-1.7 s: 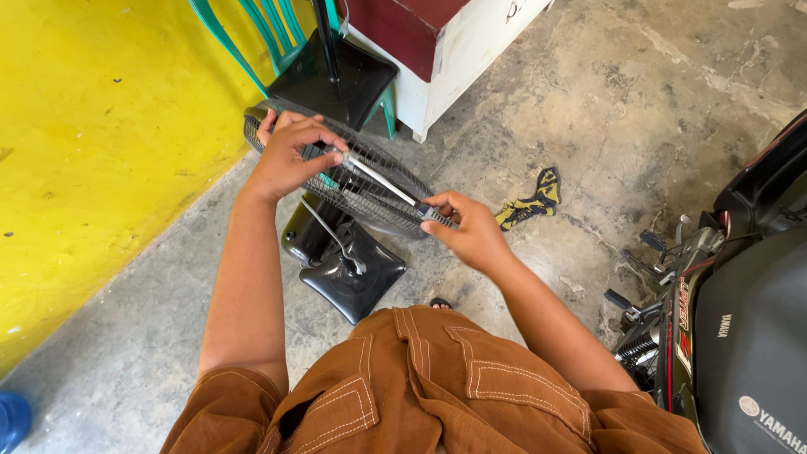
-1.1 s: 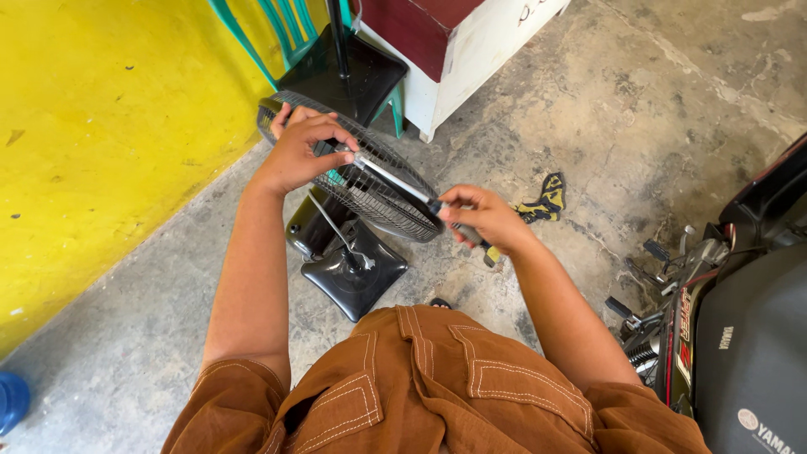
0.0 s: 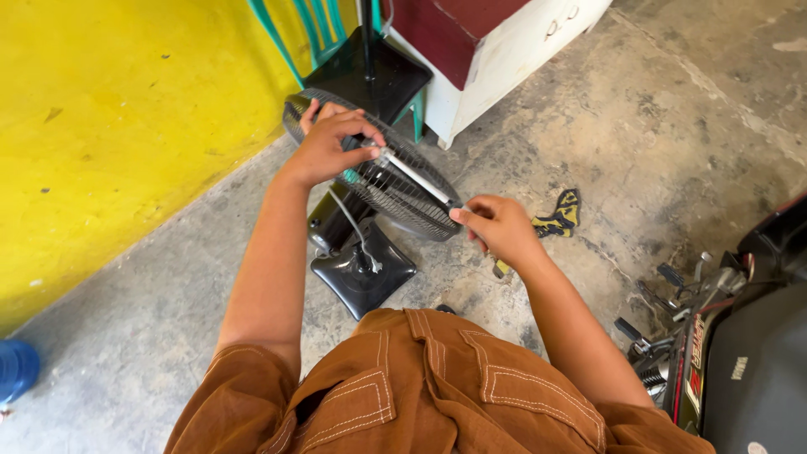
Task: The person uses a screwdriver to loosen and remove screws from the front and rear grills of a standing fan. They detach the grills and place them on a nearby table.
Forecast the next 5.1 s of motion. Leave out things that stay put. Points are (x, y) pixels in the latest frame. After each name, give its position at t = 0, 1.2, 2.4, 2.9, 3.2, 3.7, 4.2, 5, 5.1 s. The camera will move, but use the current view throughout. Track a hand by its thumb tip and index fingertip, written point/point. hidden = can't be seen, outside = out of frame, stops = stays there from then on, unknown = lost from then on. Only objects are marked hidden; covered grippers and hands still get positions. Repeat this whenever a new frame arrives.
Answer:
right hand: (452, 212)/(459, 220) (463, 221)/(469, 209) (464, 219)/(471, 208) (461, 220)/(467, 210) (460, 219)/(465, 209) (468, 208)/(459, 228) (477, 194)/(457, 219) (462, 210)/(459, 230) (467, 210)/(456, 236)

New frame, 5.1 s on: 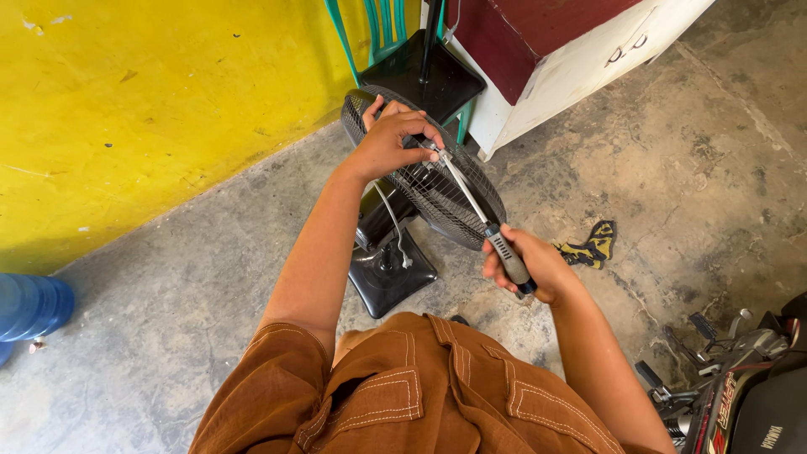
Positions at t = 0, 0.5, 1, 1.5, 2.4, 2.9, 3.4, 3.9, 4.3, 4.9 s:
screwdriver with gray and black handle: (489, 228) (502, 218) (489, 237) (498, 237) (495, 231) (487, 234) (499, 224) (500, 225) stops
left hand: (437, 165)/(437, 151) (437, 167)/(440, 153) (432, 188)/(453, 146) (437, 202)/(451, 147) (441, 197)/(448, 144) stops
right hand: (506, 227)/(490, 251) (507, 233)/(517, 220) (496, 245)/(486, 256) (515, 244)/(491, 235) (508, 235)/(496, 231) (500, 233)/(485, 249) (500, 241)/(508, 225) (498, 244)/(497, 229) (501, 233)/(493, 223) (503, 229)/(495, 245)

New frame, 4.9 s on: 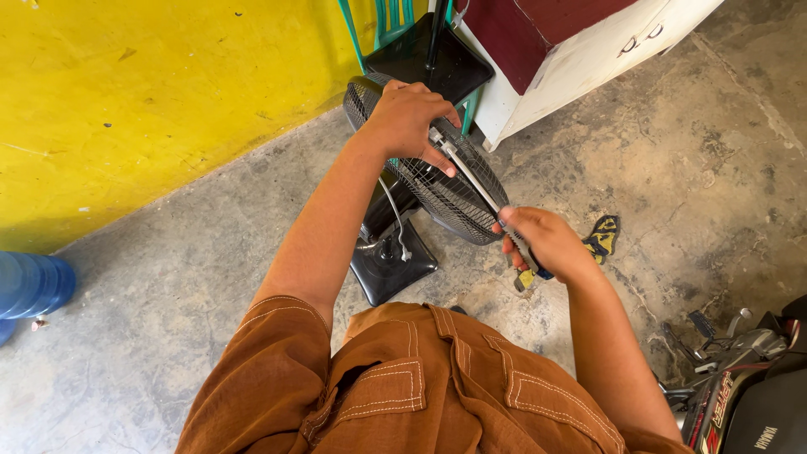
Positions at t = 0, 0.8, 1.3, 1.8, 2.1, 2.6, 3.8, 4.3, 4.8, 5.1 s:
screwdriver with gray and black handle: (499, 216) (490, 215) (498, 208) (498, 212) (506, 201) (523, 189) (504, 207) (491, 210) (500, 204) (501, 203)
right hand: (507, 215)/(498, 232) (487, 232)/(491, 226) (497, 225)/(500, 205) (513, 210)/(491, 227) (506, 219)/(514, 201) (507, 203)/(514, 204) (523, 211)/(508, 229) (501, 226)/(506, 233) (515, 222)/(509, 205) (501, 223)/(517, 212)

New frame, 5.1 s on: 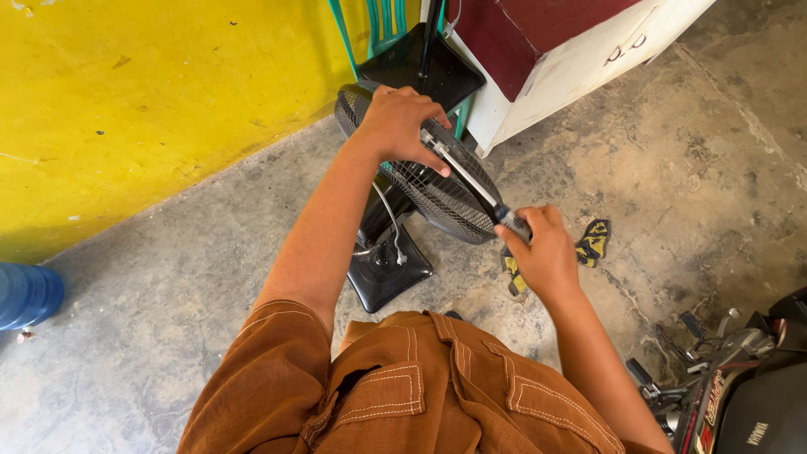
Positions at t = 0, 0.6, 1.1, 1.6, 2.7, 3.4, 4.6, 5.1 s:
right hand: (499, 229)/(515, 219) (505, 227)/(515, 204) (504, 227)/(494, 228) (495, 222)/(513, 209) (514, 222)/(498, 213) (507, 223)/(519, 217) (500, 206)/(499, 212) (501, 208)/(492, 221)

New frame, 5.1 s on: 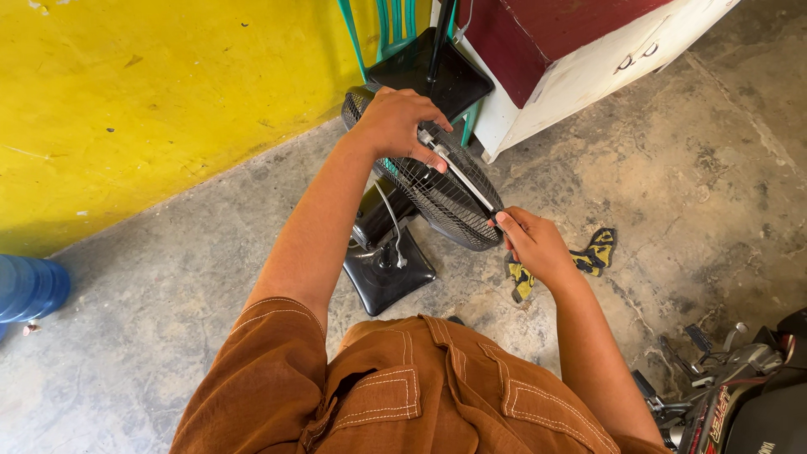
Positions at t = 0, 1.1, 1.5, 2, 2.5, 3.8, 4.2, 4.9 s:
screwdriver with gray and black handle: (494, 213) (489, 223) (495, 212) (490, 217) (518, 191) (525, 189) (520, 197) (515, 197)
right hand: (502, 216)/(493, 228) (499, 239)/(492, 232) (492, 224)/(506, 213) (487, 227)/(489, 230) (501, 199)/(506, 191) (508, 210)/(519, 201) (506, 199)/(505, 210) (502, 200)/(505, 211)

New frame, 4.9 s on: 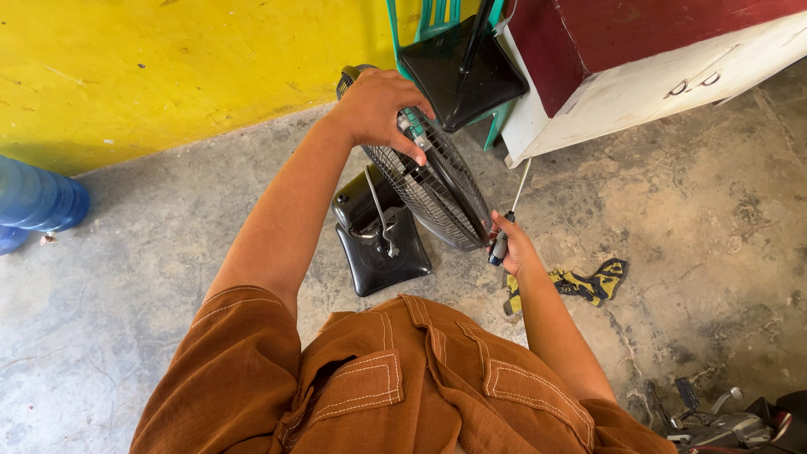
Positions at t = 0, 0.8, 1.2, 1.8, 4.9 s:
screwdriver with gray and black handle: (511, 214) (513, 214) (505, 214) (503, 213) (594, 237)
round wire front fan grill: (436, 156) (444, 164) (442, 163) (442, 161) (574, 126)
black plastic fan rim ring: (427, 150) (425, 159) (421, 158) (419, 157) (419, 32)
left hand: (419, 169)/(427, 119) (417, 174)/(420, 116) (414, 172)/(416, 115) (415, 171)/(416, 110) outside
right hand: (496, 214)/(498, 226) (491, 237)/(503, 225) (488, 242)/(494, 220) (492, 234)/(493, 214) (603, 224)/(592, 221)

